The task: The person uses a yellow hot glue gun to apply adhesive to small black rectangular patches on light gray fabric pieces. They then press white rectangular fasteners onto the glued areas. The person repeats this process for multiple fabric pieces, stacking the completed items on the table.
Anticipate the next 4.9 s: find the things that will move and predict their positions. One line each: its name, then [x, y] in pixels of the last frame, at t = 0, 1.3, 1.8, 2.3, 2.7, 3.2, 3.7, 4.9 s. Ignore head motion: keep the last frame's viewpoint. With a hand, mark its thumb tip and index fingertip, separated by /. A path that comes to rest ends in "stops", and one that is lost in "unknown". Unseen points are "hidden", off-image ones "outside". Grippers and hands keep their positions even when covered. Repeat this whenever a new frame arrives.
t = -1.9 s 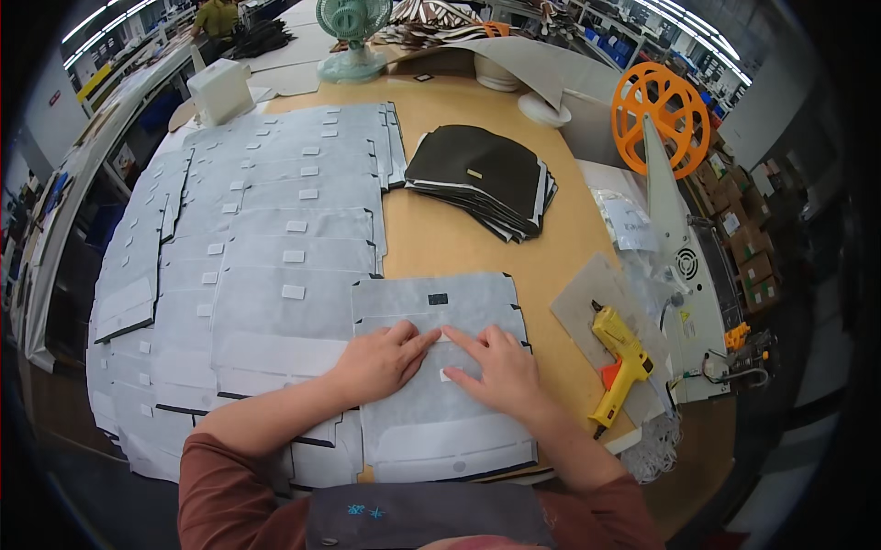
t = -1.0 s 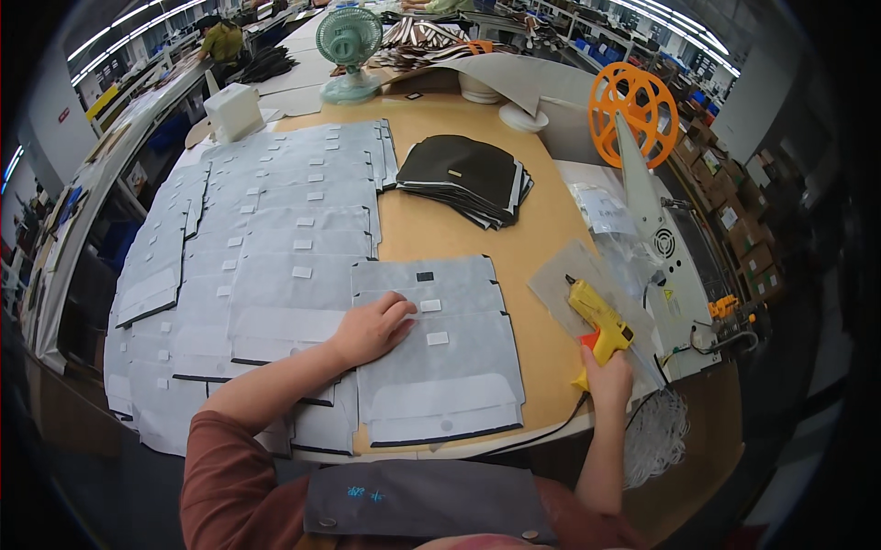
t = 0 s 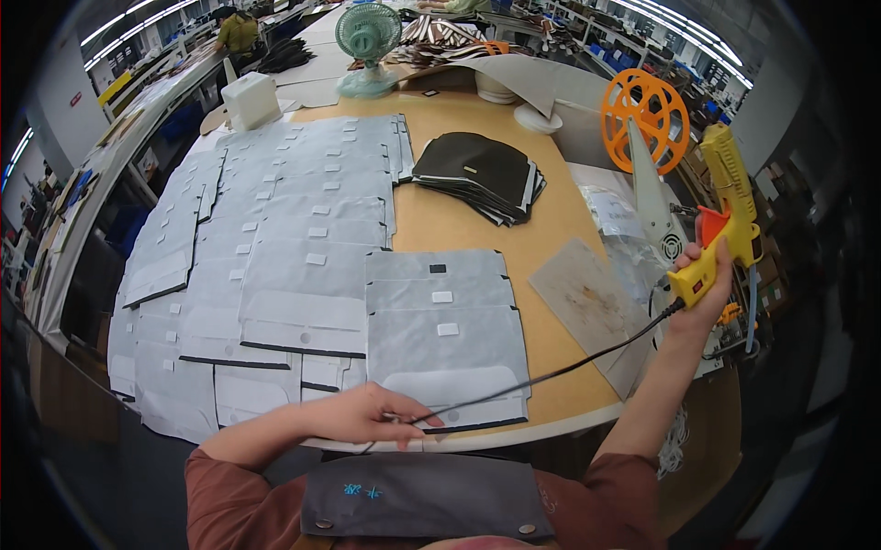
yellow hot glue gun: [734, 206] [505, 276] [509, 276] [514, 273] [509, 272] [516, 273] [518, 278] [520, 281]
left hand: [419, 437]/[438, 426] [393, 316]/[404, 295] stops
right hand: [719, 240]/[702, 223] [511, 303]/[506, 281] [515, 306]/[508, 283] [518, 302]/[512, 281] [514, 297]/[507, 283] [522, 296]/[515, 283] [524, 302]/[518, 287] [525, 305]/[520, 289]

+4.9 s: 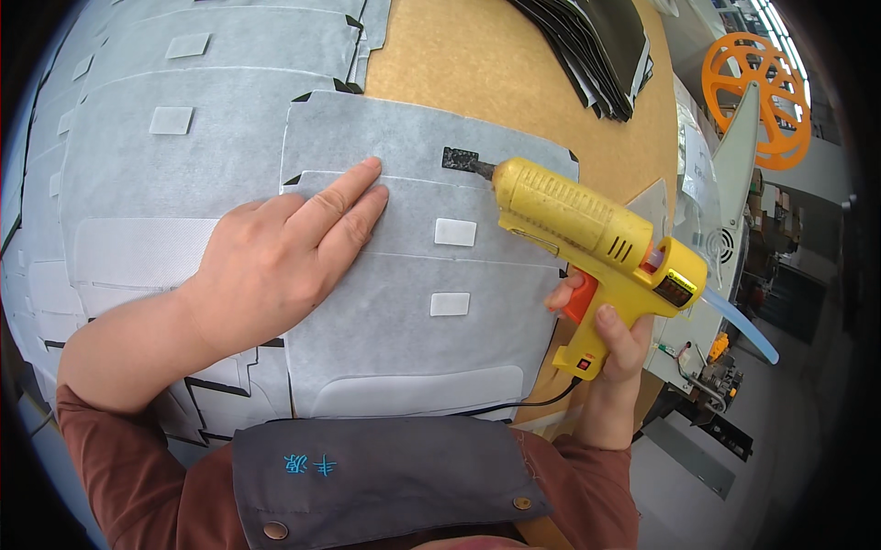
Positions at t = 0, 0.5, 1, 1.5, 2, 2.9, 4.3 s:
yellow hot glue gun: [603, 247] [592, 228] [592, 231] [605, 235] [604, 236] [593, 231] [604, 246]
right hand: [601, 311]/[589, 251] [589, 299]/[580, 235] [591, 299]/[584, 233] [605, 299]/[593, 240] [602, 299]/[591, 241] [592, 298]/[580, 235] [603, 309]/[591, 250]

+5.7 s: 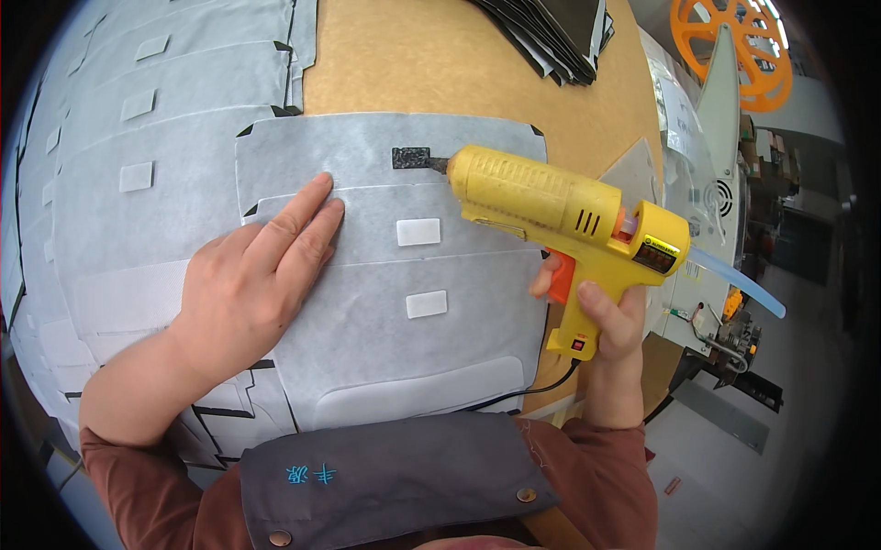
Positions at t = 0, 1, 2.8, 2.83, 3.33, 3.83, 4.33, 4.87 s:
yellow hot glue gun: [575, 224] [661, 259] [645, 278] stops
white rectangular fastener: hidden [273, 258] [410, 394] [413, 394] [431, 183] [409, 137] [412, 144] [410, 146]
left hand: [303, 248]/[329, 206] [327, 297]/[325, 182] [411, 428]/[405, 424] [409, 427]/[404, 425] [334, 314]/[335, 307] [365, 183]/[394, 150] [368, 183]/[401, 159] [365, 186]/[401, 152]
right hand: [581, 288]/[574, 222] [669, 288]/[651, 266] [431, 428]/[434, 423] [430, 427]/[434, 421] [458, 205]/[470, 206] [425, 139]/[439, 145] [434, 148]/[449, 134] [424, 214]/[433, 161]

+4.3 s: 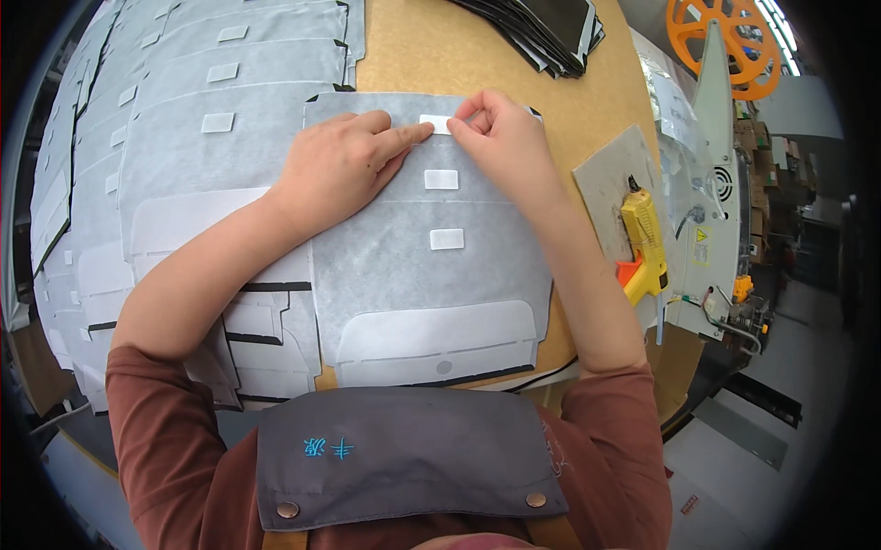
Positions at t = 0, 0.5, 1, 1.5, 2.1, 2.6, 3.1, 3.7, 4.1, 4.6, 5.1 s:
set of three overlapping gray fabric pieces: [435, 245] [435, 245] [435, 245] [435, 245] [435, 245] [435, 245] [428, 242] [436, 245] [100, 207] [81, 235] [58, 245]
white rectangular fastener: [436, 125] [435, 125] [436, 125] [436, 124] [436, 124] [436, 124] [441, 133] [451, 148] [55, 122] [50, 197] [32, 201]
left hand: [402, 148]/[428, 130] [399, 151]/[428, 125] [397, 152]/[430, 124] [351, 97]/[368, 71] [321, 80]/[343, 57] [347, 82]/[358, 64] [372, 79]/[372, 81] [363, 258]/[323, 265] [36, 214]/[46, 213] [43, 268]/[39, 272] [17, 244]/[15, 242]
right hand: [454, 126]/[465, 117] [446, 174]/[453, 133] [454, 169]/[452, 136] [396, 54]/[418, 22] [362, 119]/[375, 84] [392, 84]/[412, 55] [417, 118]/[448, 90] [511, 123]/[507, 98] [534, 199]/[533, 170] [516, 230]/[518, 210] [502, 197]/[507, 170]

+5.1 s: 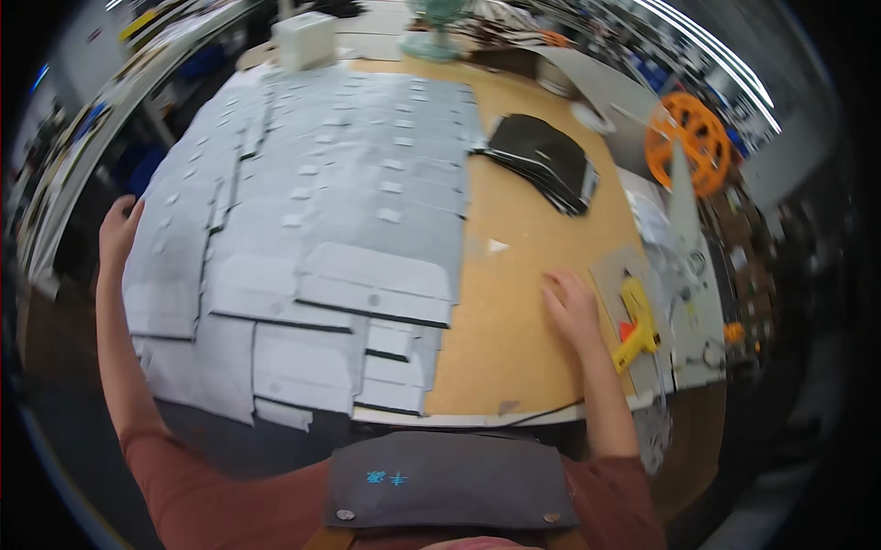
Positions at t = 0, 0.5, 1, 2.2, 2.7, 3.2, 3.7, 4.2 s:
set of three overlapping gray fabric pieces: [168, 241] [185, 213] stops
white rectangular fastener: [180, 183] [259, 116] hidden hidden hidden hidden hidden hidden
gray fabric piece with dark reverse and black patch: [541, 151] [557, 155] [553, 155] [548, 324] stops
gray fabric piece with dark reverse and black patch: hidden hidden hidden [552, 155] [551, 156] [577, 206] [497, 380] [502, 385]
left hand: [143, 202]/[135, 199] [356, 290]/[374, 286] [354, 283]/[360, 278] [393, 328]/[408, 333] [400, 329]/[414, 333] [394, 310]/[418, 361] [440, 373]/[416, 377] [443, 369]/[420, 375]
right hand: [551, 290]/[553, 274] [532, 162]/[544, 142] [511, 152]/[509, 150] [524, 163]/[539, 140] [526, 161]/[524, 154] [595, 242]/[594, 207] [505, 389]/[510, 339] [558, 347]/[570, 318]

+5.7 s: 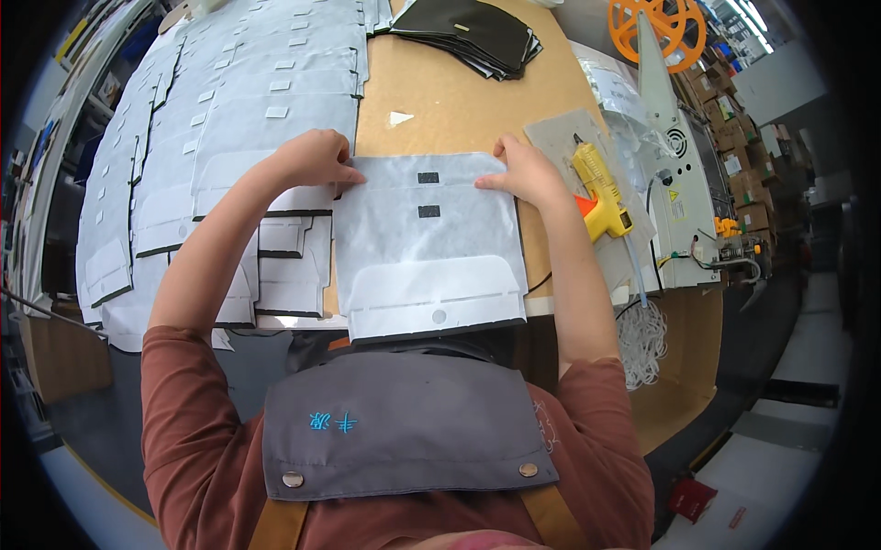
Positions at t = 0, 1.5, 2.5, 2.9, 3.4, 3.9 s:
gray fabric piece with dark reverse and black patch: [431, 260] [407, 144] stops
gray fabric piece with dark reverse and black patch: [461, 26] [461, 22] [459, 17] [419, 246] [428, 226] [427, 232]
left hand: [357, 179]/[337, 165] [326, 172]/[332, 161] [276, 118]/[312, 144] [346, 213]/[349, 229] [354, 194]/[328, 203] [351, 202]/[333, 175]
right hand: [484, 186]/[500, 153] [447, 50]/[458, 28] outside [420, 185]/[429, 188] [469, 172]/[481, 163] [467, 128]/[491, 112]

